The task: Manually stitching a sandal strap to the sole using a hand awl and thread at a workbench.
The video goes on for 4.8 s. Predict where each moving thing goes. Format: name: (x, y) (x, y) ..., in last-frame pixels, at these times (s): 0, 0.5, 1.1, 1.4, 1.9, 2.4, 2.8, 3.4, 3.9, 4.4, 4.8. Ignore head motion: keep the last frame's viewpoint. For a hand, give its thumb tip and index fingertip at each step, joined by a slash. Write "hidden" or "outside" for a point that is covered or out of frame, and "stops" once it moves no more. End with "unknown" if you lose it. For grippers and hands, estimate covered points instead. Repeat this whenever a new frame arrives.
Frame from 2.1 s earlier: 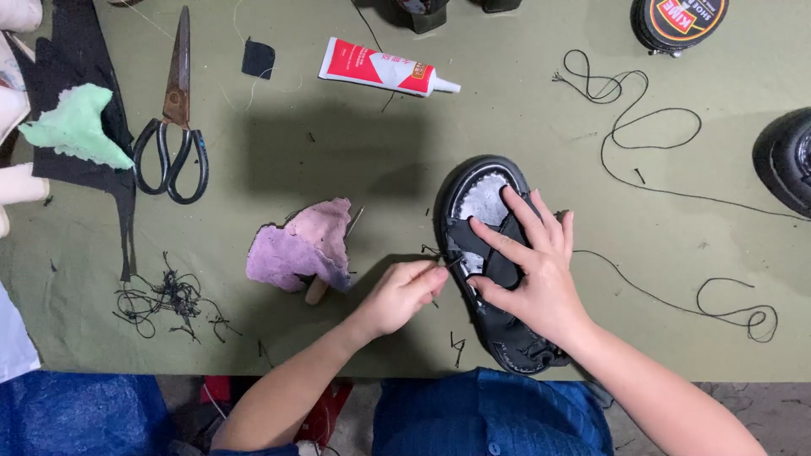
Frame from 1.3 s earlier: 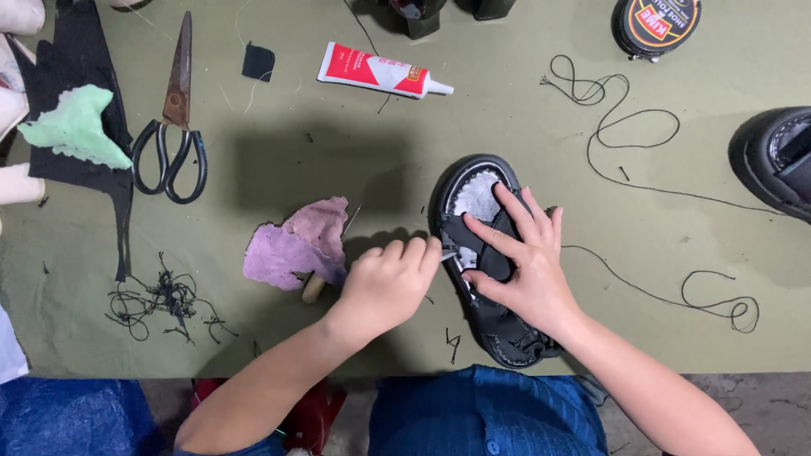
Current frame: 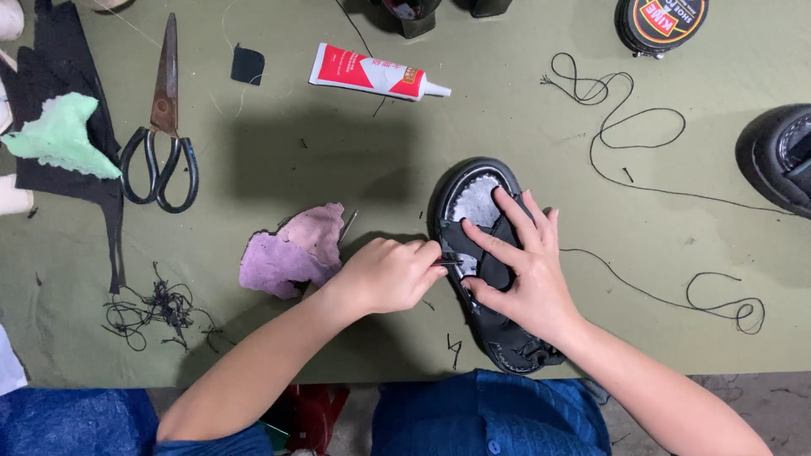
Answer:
red thread snips: (442, 262) (438, 260) (436, 259) (436, 263) (445, 260) (440, 259) (437, 260) (435, 263) (441, 264) (447, 261) (391, 231)
left hand: (437, 267)/(430, 262) (433, 261)/(442, 265) (430, 267)/(424, 249) (429, 270)/(420, 250) (441, 263)/(426, 254) (438, 267)/(430, 258) (440, 264)/(435, 267) (437, 268)/(436, 264) (434, 273)/(427, 252) (435, 261)/(427, 251) (395, 238)/(411, 237)
right hand: (467, 282)/(463, 225) (467, 283)/(462, 225) (467, 281)/(465, 223) (467, 280)/(467, 222) (468, 280)/(466, 223) (469, 281)/(468, 221) (468, 281)/(468, 221) (467, 282)/(469, 221) (470, 274)/(478, 265) (475, 271)/(474, 258) (471, 270)/(470, 263)

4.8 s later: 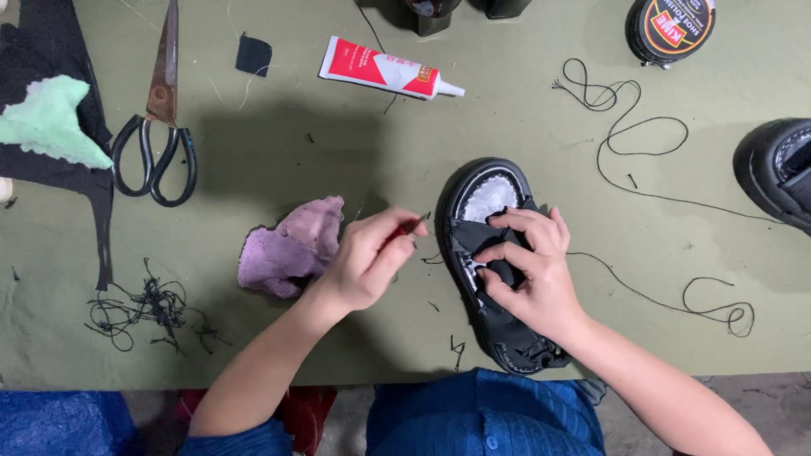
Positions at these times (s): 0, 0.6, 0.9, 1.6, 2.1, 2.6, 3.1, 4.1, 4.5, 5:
black strap sandal: (499, 265) (498, 271) (502, 273) (500, 270) (526, 270) (573, 270) (564, 271) (556, 268) stops
red thread snips: (405, 229) (383, 270) (411, 263) (392, 269) (388, 270) (477, 299) (494, 282) (438, 261) stops
wooden-handled awl: (313, 288) (313, 288) (313, 288) (313, 288) (313, 288) (313, 288) (313, 288) (310, 279) (412, 344) (463, 307)
left hand: (411, 237)/(425, 236) (399, 274)/(402, 262) (425, 265)/(426, 262) (412, 270)/(402, 250) (407, 273)/(405, 250) (501, 313)/(493, 257) (518, 296)/(535, 266) (314, 317)/(294, 252) (419, 366)/(427, 317) (468, 320)/(478, 281)
right hand: (480, 271)/(480, 264) (471, 260)/(480, 263) (501, 256)/(499, 260) (463, 255)/(460, 260) (532, 261)/(532, 270) (593, 263)/(590, 266) (541, 304)/(568, 251) (544, 301)/(572, 256) (546, 299)/(585, 216) (543, 303)/(584, 218)

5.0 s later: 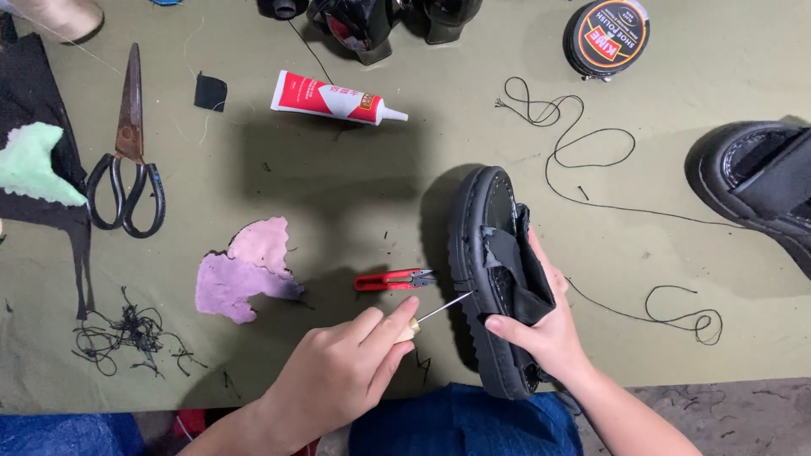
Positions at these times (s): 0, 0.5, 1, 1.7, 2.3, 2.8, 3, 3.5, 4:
black strap sandal: (502, 281) (496, 281) (495, 281) (495, 281) (494, 282) (476, 326) (438, 331) (459, 377) (440, 279)
wooden-handled awl: (407, 329) (409, 326) (418, 316) (426, 311) (428, 312) (397, 313) (395, 308) (365, 336) (396, 348)
left hand: (403, 345)/(413, 305) (406, 341)/(415, 300) (415, 329)/(427, 296) (425, 321)/(437, 289) (427, 323)/(434, 289) (391, 328)/(420, 298) (383, 324)/(398, 303) (375, 343)/(358, 349) (382, 384)/(398, 341)
right hand: (490, 322)/(532, 234) (484, 322)/(525, 232) (484, 323)/(529, 233) (480, 321)/(528, 228) (479, 322)/(525, 229) (499, 351)/(479, 206) (483, 316)/(459, 263) (528, 366)/(499, 328) (487, 330)/(509, 300)

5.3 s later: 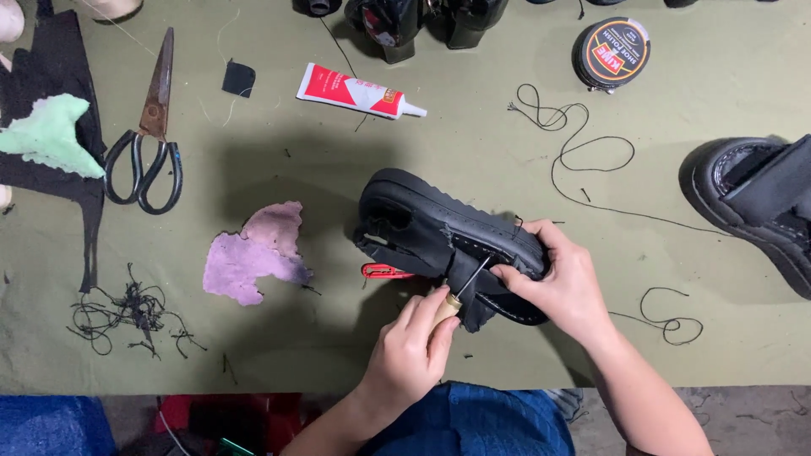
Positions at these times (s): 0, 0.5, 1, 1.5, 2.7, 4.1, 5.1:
black strap sandal: (454, 247) (454, 247) (453, 248) (453, 248) (449, 249) (450, 238) (429, 245)
wooden-handled awl: (447, 308) (447, 307) (445, 305) (445, 306) (461, 310) (460, 291) (452, 312)
left hand: (451, 319)/(446, 292) (448, 320)/(447, 293) (443, 316)/(447, 289) (443, 318)/(447, 291) (456, 313)/(469, 315) (462, 301)/(458, 285) (456, 325)/(457, 312)
right hand: (499, 271)/(513, 240) (497, 276)/(513, 243) (498, 273)/(503, 236) (497, 273)/(503, 243) (496, 278)/(501, 248) (497, 274)/(510, 246) (470, 284)/(483, 250)

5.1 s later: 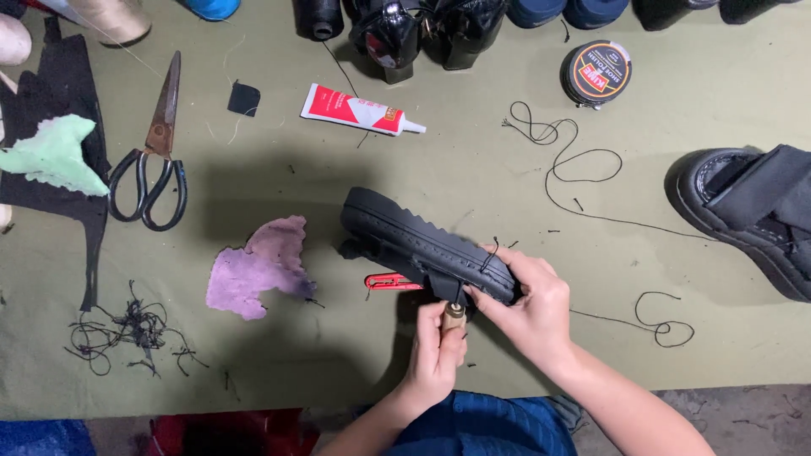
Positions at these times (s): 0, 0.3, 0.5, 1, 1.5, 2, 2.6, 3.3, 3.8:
wooden-handled awl: (454, 317) (450, 320) (448, 324) (436, 328) (438, 326) (443, 319) (426, 331) (420, 299) (429, 293)
left hand: (458, 330)/(458, 316) (458, 329)/(435, 305) (458, 336)/(441, 307) (436, 341)/(441, 323) (436, 342)/(445, 324) (450, 333)/(444, 305) (426, 327)/(441, 330) (421, 312)/(417, 281) (430, 305)/(426, 273)
right hand: (471, 287)/(483, 254) (467, 286)/(480, 255) (467, 285)/(480, 253) (474, 289)/(474, 248) (475, 290)/(475, 246) (478, 283)/(481, 244) (477, 272)/(475, 239) (486, 256)/(478, 225) (499, 254)/(478, 226)

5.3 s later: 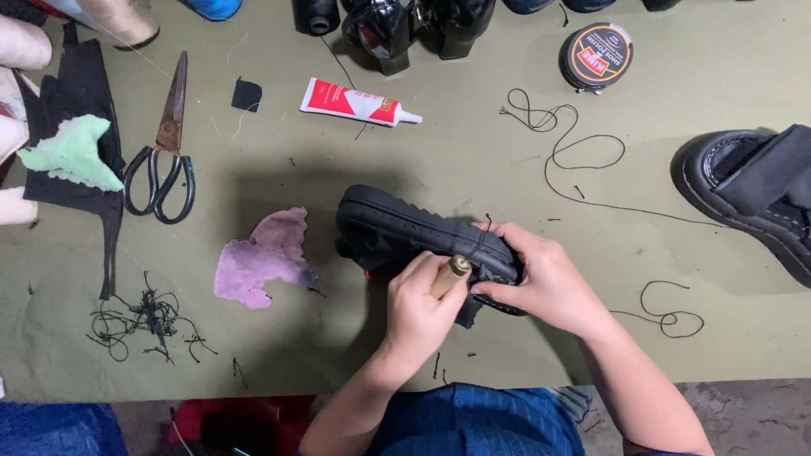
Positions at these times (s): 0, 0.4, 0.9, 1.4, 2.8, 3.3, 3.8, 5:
black strap sandal: (430, 248) (435, 246) (442, 248) (459, 248) (415, 196) (420, 202) (432, 201) (451, 196)
wooden-handled awl: (451, 275) (415, 274) (331, 268) (281, 293) (309, 212) (315, 214) (337, 232) (428, 244)
black stitching thread: (650, 314) (650, 314) (650, 314) (650, 314) (576, 303) (593, 261) (608, 223) (616, 211)
left hand: (464, 268)/(457, 273) (440, 283)/(435, 293) (356, 264)/(359, 283) (307, 291)/(307, 288) (334, 210)/(327, 218) (342, 213)/(334, 222) (365, 230)/(358, 235) (424, 252)/(432, 232)
right hand: (477, 294)/(482, 236) (484, 289)/(477, 226) (517, 291)/(493, 223) (499, 205)/(471, 193) (471, 256)/(467, 253) unknown

